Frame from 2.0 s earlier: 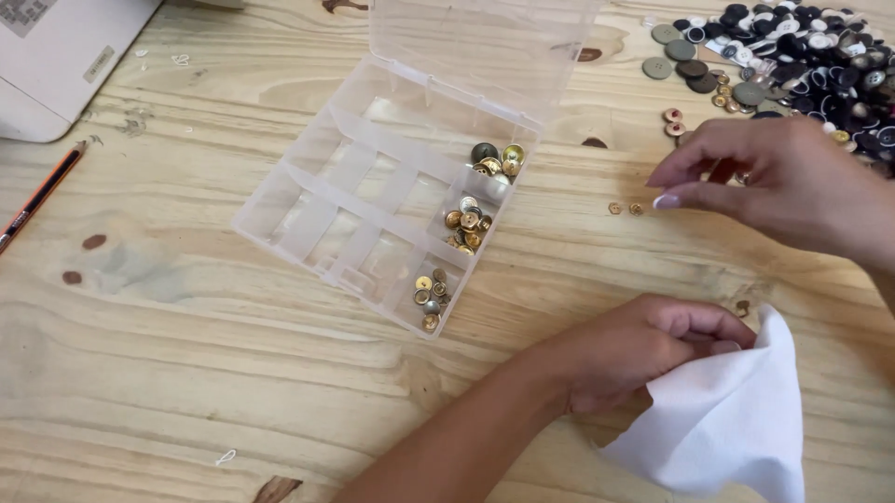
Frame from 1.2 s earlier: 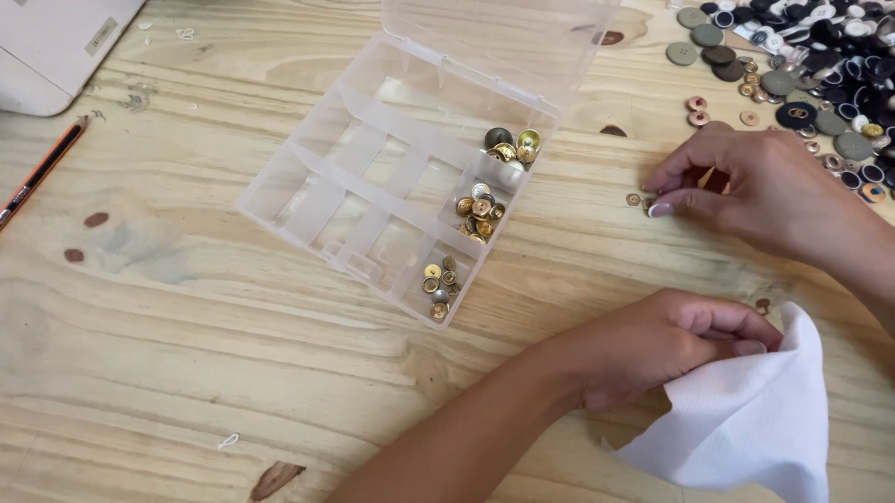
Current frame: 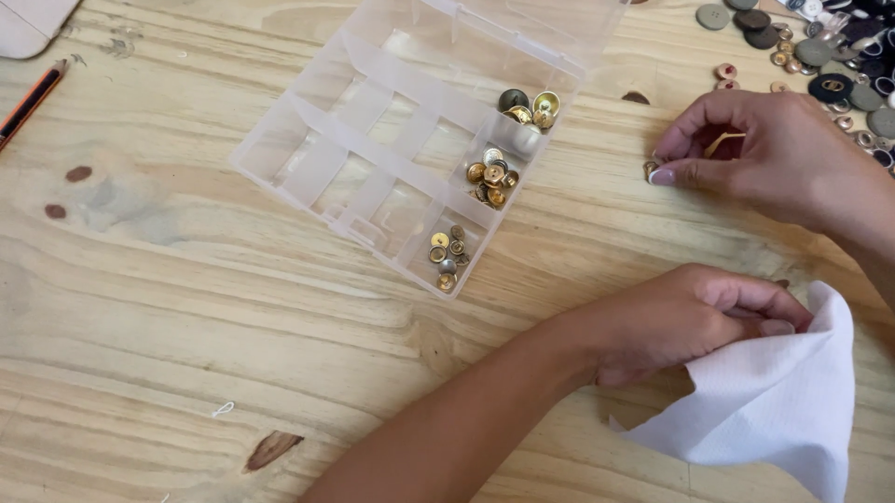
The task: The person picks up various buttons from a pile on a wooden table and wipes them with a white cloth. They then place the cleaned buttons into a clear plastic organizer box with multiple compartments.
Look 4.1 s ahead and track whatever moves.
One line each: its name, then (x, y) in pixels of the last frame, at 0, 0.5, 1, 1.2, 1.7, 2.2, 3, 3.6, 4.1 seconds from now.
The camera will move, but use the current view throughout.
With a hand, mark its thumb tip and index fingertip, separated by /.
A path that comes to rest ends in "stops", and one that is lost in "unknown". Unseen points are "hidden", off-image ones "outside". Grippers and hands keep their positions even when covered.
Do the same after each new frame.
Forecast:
small gold button: (652, 172) (649, 172) (655, 178) (650, 183) (730, 135) hidden hidden hidden hidden
small gold button: (652, 173) (652, 173) (652, 173) (652, 173) (652, 173) (643, 170) (642, 178) (647, 185) (657, 204)
right hand: (660, 179)/(662, 160) (667, 166)/(657, 162) (667, 187)/(668, 172) (662, 189)/(664, 177) (756, 118)/(735, 111) (641, 172)/(649, 158) (646, 183)/(655, 178) (659, 184)/(663, 183) (666, 208)/(669, 200)

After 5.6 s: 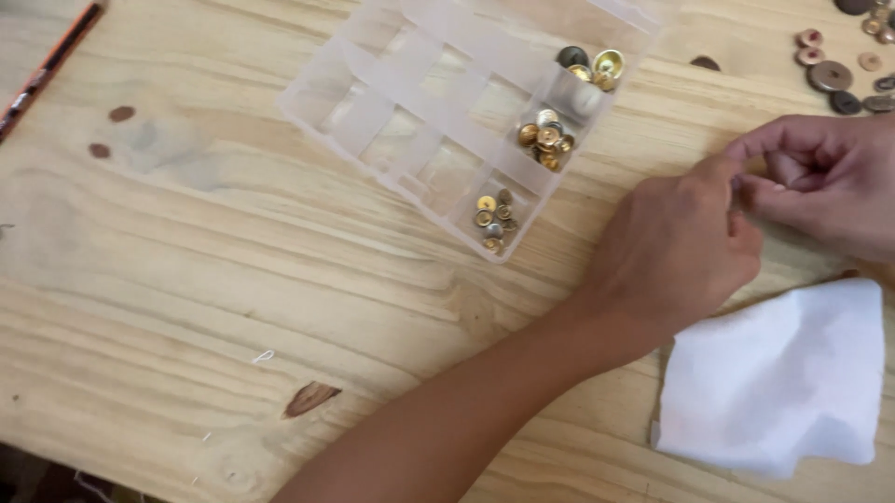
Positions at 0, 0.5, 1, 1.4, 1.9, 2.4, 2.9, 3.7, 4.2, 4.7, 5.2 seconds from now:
white cloth: (772, 380) (772, 380) (772, 380) (772, 380) (715, 391) (745, 421) (793, 331) (811, 328) outside stops
left hand: (731, 223)/(749, 146) (771, 296)/(758, 287) (635, 244)/(625, 242) (727, 218)/(725, 223) (772, 254)/(778, 251) (875, 312)/(826, 292) outside/(894, 265) (830, 286)/(841, 294) outside outside outside
right hand: (729, 176)/(722, 166) (650, 101)/(645, 93) (518, 189)/(520, 213) (610, 168)/(552, 165) (792, 333)/(781, 321) (779, 360)/(781, 347) (830, 277)/(814, 277) outside outside outside outside

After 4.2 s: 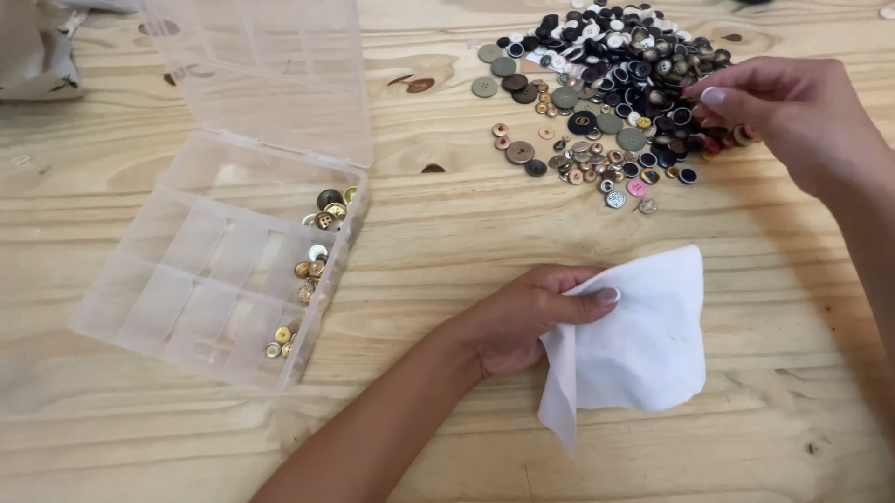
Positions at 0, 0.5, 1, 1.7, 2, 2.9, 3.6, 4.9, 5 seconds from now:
white cloth: (629, 335) (622, 319) (626, 317) (622, 314) (620, 312) (615, 314) (616, 313) (586, 277) (577, 272)
small silver metal button: hidden hidden hidden hidden hidden hidden (625, 183) (624, 207) (590, 223)
left hand: (615, 301)/(635, 302) (610, 288)/(625, 287) (615, 288)/(631, 288) (613, 286)/(628, 290) (613, 287)/(623, 289) (611, 287)/(632, 286) (614, 287)/(629, 289) (548, 198)/(580, 245) (546, 215)/(570, 229)
right hand: (706, 92)/(698, 88) (727, 129)/(707, 115) (740, 132)/(709, 111) (721, 120)/(683, 131) (728, 113)/(665, 127) (726, 158)/(642, 194) (636, 186)/(629, 180) (630, 212)/(616, 204) (597, 227)/(593, 218)

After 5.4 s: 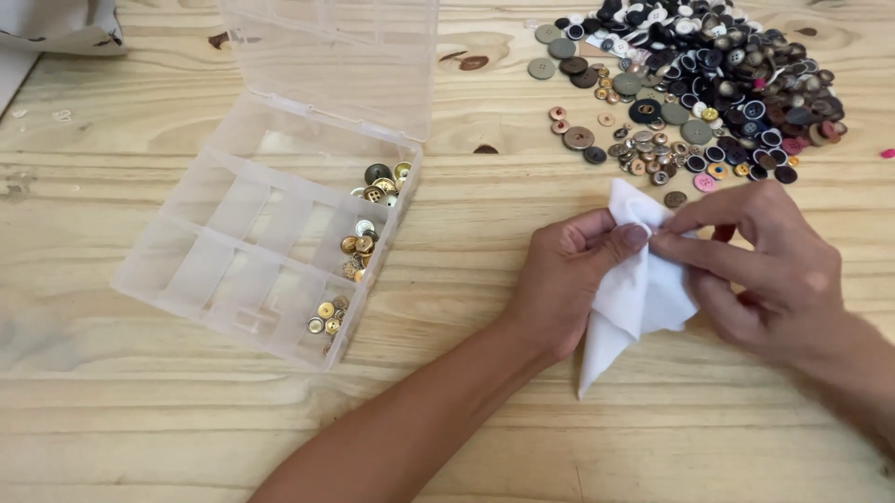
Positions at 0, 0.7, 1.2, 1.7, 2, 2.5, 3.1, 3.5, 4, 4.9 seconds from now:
white cloth: (636, 286) (648, 298) (635, 300) (637, 288) (630, 285) (628, 289) (620, 273) (618, 265) (632, 264) (634, 272)
small silver metal button: hidden hidden hidden (669, 225) (655, 224) (651, 219) (647, 214) (644, 211) (679, 202) hidden
left hand: (644, 234)/(650, 225) (660, 241)/(657, 253) (663, 247)/(652, 255) (649, 227)/(656, 257) (636, 221)/(629, 254) (636, 226)/(640, 253) (625, 208)/(621, 241) (619, 208)/(615, 235) (622, 205)/(633, 227) (658, 233)/(650, 225)
right hand: (698, 241)/(655, 241) (702, 253)/(686, 243) (676, 263)/(679, 221) (686, 230)/(681, 219) (661, 232)/(665, 223) (655, 259)/(665, 261) (649, 237)/(658, 242) (648, 221)/(656, 217) (692, 197)/(680, 196) (676, 232)/(680, 220)

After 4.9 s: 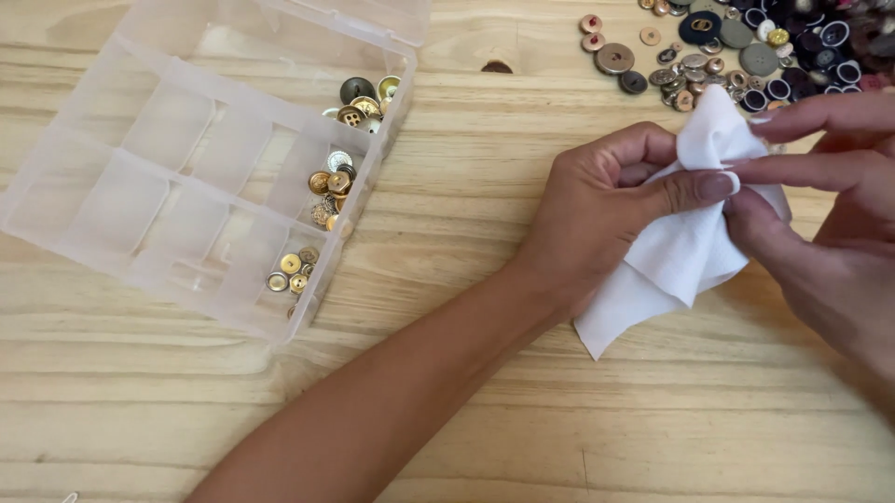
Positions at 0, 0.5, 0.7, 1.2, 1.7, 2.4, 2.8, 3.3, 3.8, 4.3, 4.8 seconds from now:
white cloth: (682, 231) (670, 241) (676, 250) (663, 231) (666, 225) (665, 215) (657, 223) (663, 225) (666, 225) (660, 228) (657, 242)
small silver metal button: hidden hidden hidden (697, 173) (703, 160) (703, 140) (686, 161) (688, 167) (691, 174) (684, 173) hidden
left hand: (726, 183)/(710, 172) (732, 189)/(719, 170) (719, 188)/(721, 164) (696, 160)/(699, 152) (688, 154)/(701, 136) (677, 162)/(698, 125) (674, 169)/(708, 139) (666, 175)/(709, 169) (669, 177)/(695, 191) (669, 173)/(687, 196) (674, 179)/(710, 183)
right hand: (729, 183)/(742, 167) (751, 214)/(783, 162) (751, 210)/(772, 160) (729, 208)/(733, 171) (721, 170)/(719, 148) (718, 144)/(728, 135) (688, 165)/(709, 157) (708, 145)/(723, 138) (697, 183)/(713, 173) (686, 180)/(704, 167) (696, 183)/(715, 173)

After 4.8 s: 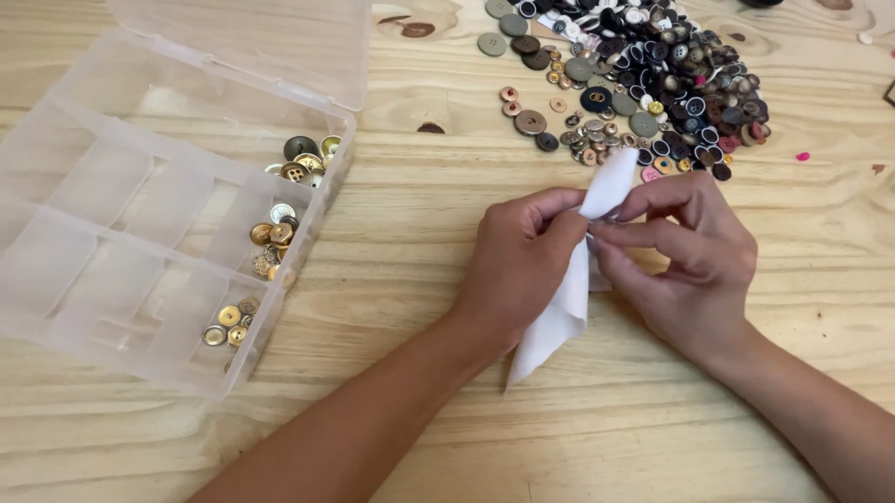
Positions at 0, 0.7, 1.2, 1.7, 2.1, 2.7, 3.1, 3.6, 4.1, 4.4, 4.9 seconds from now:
left hand: (578, 218)/(607, 221) (577, 216)/(604, 193) (615, 215)/(613, 194) (611, 221)/(589, 214) (619, 212)/(595, 217) (617, 223)/(608, 207) (602, 207)/(600, 203) (616, 225)/(603, 216) (613, 222)/(610, 210) (618, 228)/(600, 224) (614, 216)/(585, 231)
right hand: (597, 221)/(609, 213) (588, 209)/(606, 197) (634, 213)/(638, 211) (640, 213)/(645, 207) (627, 218)/(629, 204) (625, 212)/(633, 203) (616, 225)/(621, 207) (613, 233)/(625, 210) (611, 232)/(623, 210) (609, 239)/(630, 224) (602, 238)/(625, 230)

